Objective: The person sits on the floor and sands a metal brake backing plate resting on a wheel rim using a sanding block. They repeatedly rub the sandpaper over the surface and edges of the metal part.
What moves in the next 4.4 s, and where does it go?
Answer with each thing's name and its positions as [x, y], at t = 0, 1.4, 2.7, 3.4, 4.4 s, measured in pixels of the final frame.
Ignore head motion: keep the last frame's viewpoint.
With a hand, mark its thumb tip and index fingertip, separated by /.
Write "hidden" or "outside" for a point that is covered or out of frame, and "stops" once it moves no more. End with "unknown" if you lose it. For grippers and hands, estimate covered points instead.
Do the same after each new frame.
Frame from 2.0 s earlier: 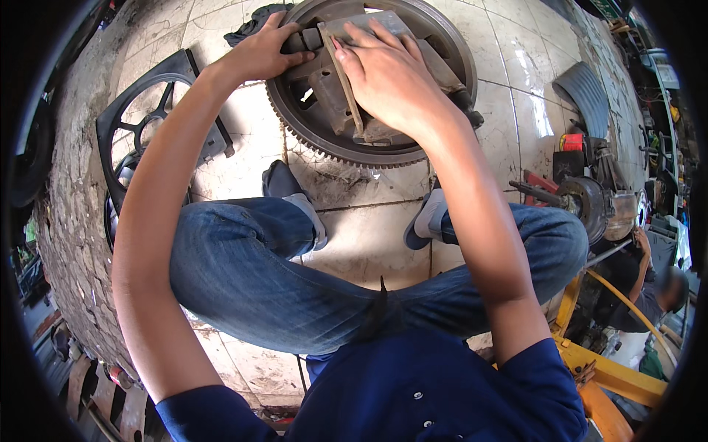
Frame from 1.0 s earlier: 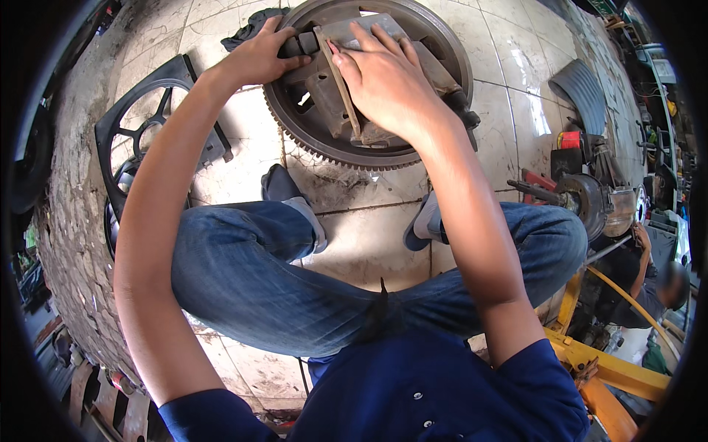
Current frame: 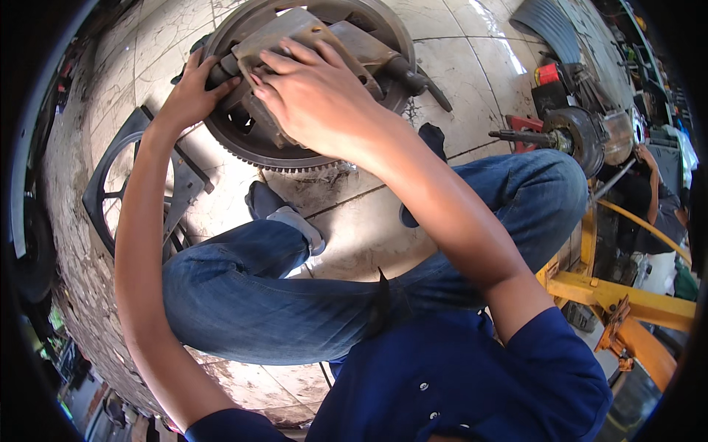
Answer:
red and grey folded sandpaper: [259, 80] [244, 68] [306, 102] [299, 96] [274, 77]
right hand: [263, 94]/[265, 81] [248, 80]/[254, 71] [314, 177]/[283, 88] [311, 164]/[278, 85] [301, 158]/[277, 77]

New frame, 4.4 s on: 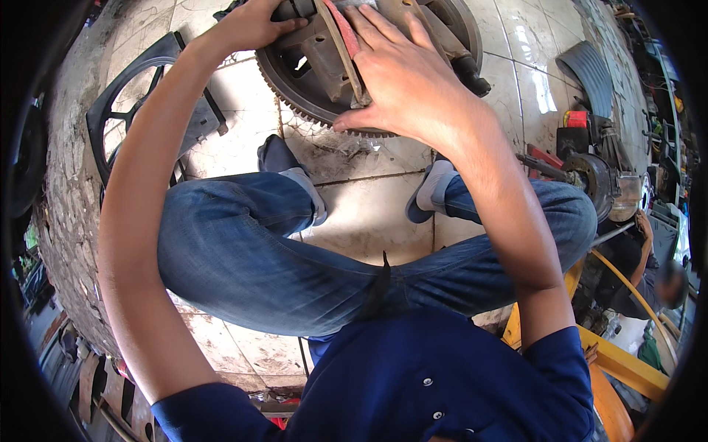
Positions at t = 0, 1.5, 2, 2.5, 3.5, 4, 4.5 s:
red and grey folded sandpaper: [348, 31] [360, 58] [359, 55] [358, 54] [354, 43] [363, 56] [367, 58]
right hand: [346, 119]/[351, 32] [331, 139]/[348, 33] [340, 130]/[349, 31] [341, 127]/[347, 34] [336, 111]/[344, 24] [341, 113]/[353, 31] [359, 111]/[353, 37]

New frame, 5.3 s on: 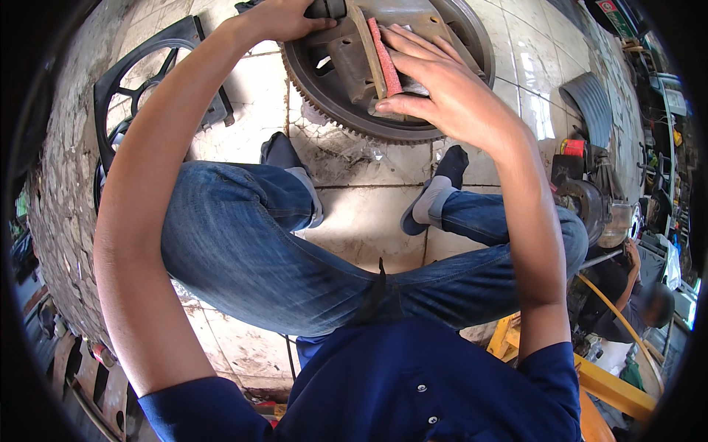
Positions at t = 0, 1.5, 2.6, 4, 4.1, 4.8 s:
red and grey folded sandpaper: [391, 61] [391, 56] [386, 44] [377, 41] [375, 38] [380, 41]
right hand: [380, 109]/[377, 52] [376, 125]/[385, 53] [368, 130]/[384, 51] [343, 95]/[375, 17] [337, 86]/[373, 17] [344, 103]/[382, 53]

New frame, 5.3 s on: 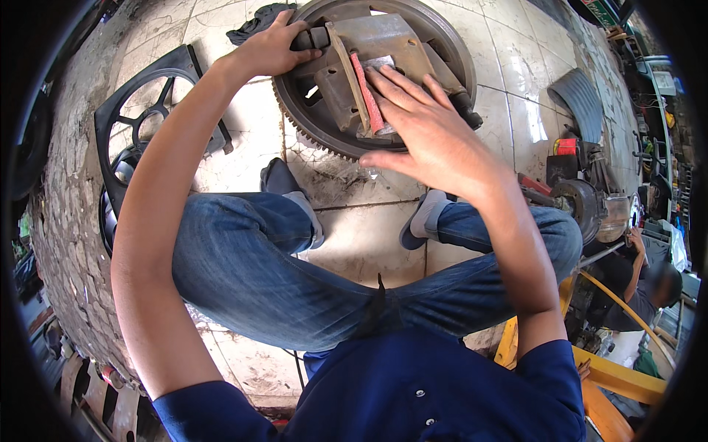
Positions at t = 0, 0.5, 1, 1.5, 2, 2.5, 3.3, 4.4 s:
red and grey folded sandpaper: [374, 94] [372, 86] [371, 83] [369, 79] [368, 74] [361, 68] [367, 68] [359, 68]
left hand: [318, 53]/[305, 24] [317, 53]/[305, 23] [318, 53]/[306, 24] [317, 53]/[303, 22] [318, 53]/[305, 21] [317, 55]/[305, 24] [296, 49]/[291, 15] [332, 42]/[339, 30]
right hand: [365, 159]/[369, 87] [373, 135]/[366, 95] [372, 135]/[367, 94] [363, 156]/[366, 82] [355, 164]/[364, 74] [354, 162]/[361, 78] [361, 155]/[359, 78] [347, 128]/[349, 82]

